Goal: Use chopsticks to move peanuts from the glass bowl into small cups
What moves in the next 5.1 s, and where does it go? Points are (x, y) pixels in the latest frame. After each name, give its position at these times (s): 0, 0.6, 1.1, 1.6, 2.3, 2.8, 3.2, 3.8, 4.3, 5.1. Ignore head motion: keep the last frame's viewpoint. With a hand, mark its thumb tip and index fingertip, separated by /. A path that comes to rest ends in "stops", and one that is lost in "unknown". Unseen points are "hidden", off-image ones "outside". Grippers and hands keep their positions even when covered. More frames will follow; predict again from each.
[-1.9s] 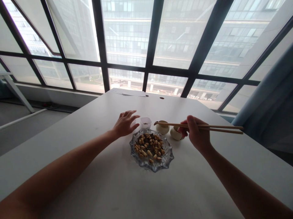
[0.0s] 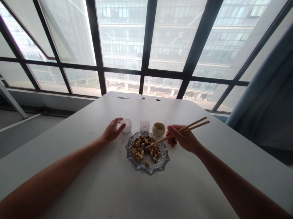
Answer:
pair of wooden chopsticks: (179, 133) (183, 131) (177, 140) (181, 126) (183, 126) (191, 145) (190, 145) (196, 140) (212, 121) (227, 118)
left hand: (125, 124)/(123, 119) (128, 128)/(125, 119) (128, 128)/(125, 119) (128, 128)/(125, 119) (128, 131)/(126, 119) (128, 130)/(126, 119) (127, 132)/(126, 122) (128, 131)/(123, 117) (139, 123)/(137, 115) (164, 139)/(164, 126)
right hand: (167, 127)/(167, 138) (170, 124)/(168, 135) (159, 139)/(165, 149) (177, 115)/(174, 125) (179, 115)/(175, 125) (166, 138)/(167, 147) (168, 136)/(167, 148) (172, 130)/(169, 137) (202, 107)/(191, 118) (220, 103)/(205, 113)

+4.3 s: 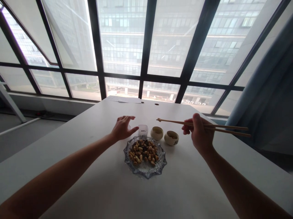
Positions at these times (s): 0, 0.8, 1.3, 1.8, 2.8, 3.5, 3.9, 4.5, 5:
pair of wooden chopsticks: (204, 126) (218, 122) (212, 127) (201, 133) (181, 140) (181, 156) (182, 143) (179, 148) (179, 174)
round beige ceramic cup: (157, 133) (159, 134) (158, 134) (162, 129) (156, 132) stops
left hand: (138, 127)/(136, 119) (162, 143)/(162, 130) (157, 142)/(159, 129) (159, 138)/(163, 125) (131, 123)/(130, 122) (125, 129)/(123, 124) (127, 132)/(123, 123) (128, 135)/(122, 124) (127, 135)/(123, 126)
right hand: (195, 112)/(185, 123) (211, 109)/(199, 118) (206, 115)/(195, 124) (188, 124)/(183, 132) (169, 133)/(167, 143) (162, 151)/(165, 162) (177, 134)/(173, 142) (176, 138)/(171, 147) (166, 168)/(160, 164)

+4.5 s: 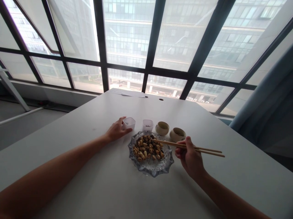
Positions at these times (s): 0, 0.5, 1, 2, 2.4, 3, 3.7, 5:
pair of wooden chopsticks: (189, 147) (192, 176) (196, 162) (187, 150) (186, 149) (188, 150) (179, 127) (199, 145)
left hand: (132, 130)/(126, 117) (131, 130)/(127, 119) (132, 130)/(127, 120) (130, 132)/(131, 120) (131, 130)/(126, 117) (149, 128)/(147, 116) (149, 131)/(150, 117) (129, 125)/(126, 118)
right hand: (187, 136)/(179, 144) (177, 168)/(169, 163) (185, 148)/(176, 152) (185, 139)/(176, 147) (185, 139)/(175, 146) (188, 139)/(177, 147) (170, 120)/(166, 126) (180, 139)/(177, 150)

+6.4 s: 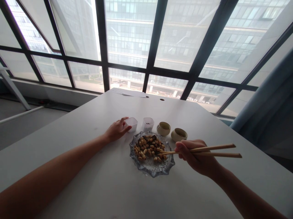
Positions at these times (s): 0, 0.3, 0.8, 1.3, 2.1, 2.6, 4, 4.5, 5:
pair of wooden chopsticks: (199, 151) (194, 151) (196, 145) (191, 140) (192, 154) (183, 141) (179, 146) (177, 146) (177, 148)
right hand: (177, 145)/(180, 159) (174, 145)/(178, 158) (179, 137)/(177, 149) (180, 131)/(177, 143) (171, 148)/(178, 161) (182, 129)/(178, 139) (178, 133)/(175, 144) (177, 134)/(174, 145) (175, 135)/(174, 146)

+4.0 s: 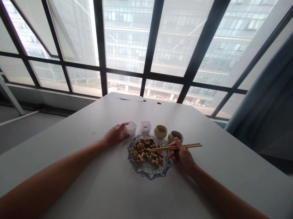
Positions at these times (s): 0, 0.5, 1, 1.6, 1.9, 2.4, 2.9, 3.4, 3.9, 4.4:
pair of wooden chopsticks: (175, 148) (173, 149) (173, 150) (174, 150) (173, 150) (173, 150) (173, 150) (173, 149) (175, 148) (181, 151)
right hand: (174, 136)/(171, 147) (173, 137)/(170, 147) (171, 138)/(170, 148) (171, 139)/(169, 149) (172, 137)/(170, 149) (171, 138)/(169, 149) (171, 138)/(170, 149) (170, 138)/(170, 149) (173, 137)/(171, 147) (169, 144)/(167, 154)

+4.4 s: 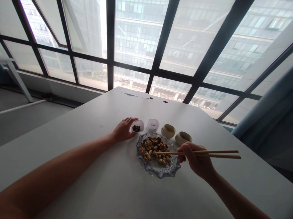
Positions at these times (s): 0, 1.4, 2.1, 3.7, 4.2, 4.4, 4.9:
pair of wooden chopsticks: (196, 154) (168, 124) (179, 131) hidden hidden hidden (175, 144)
right hand: (183, 146)/(179, 155) (159, 118)/(157, 126) (168, 122)/(163, 130) unknown

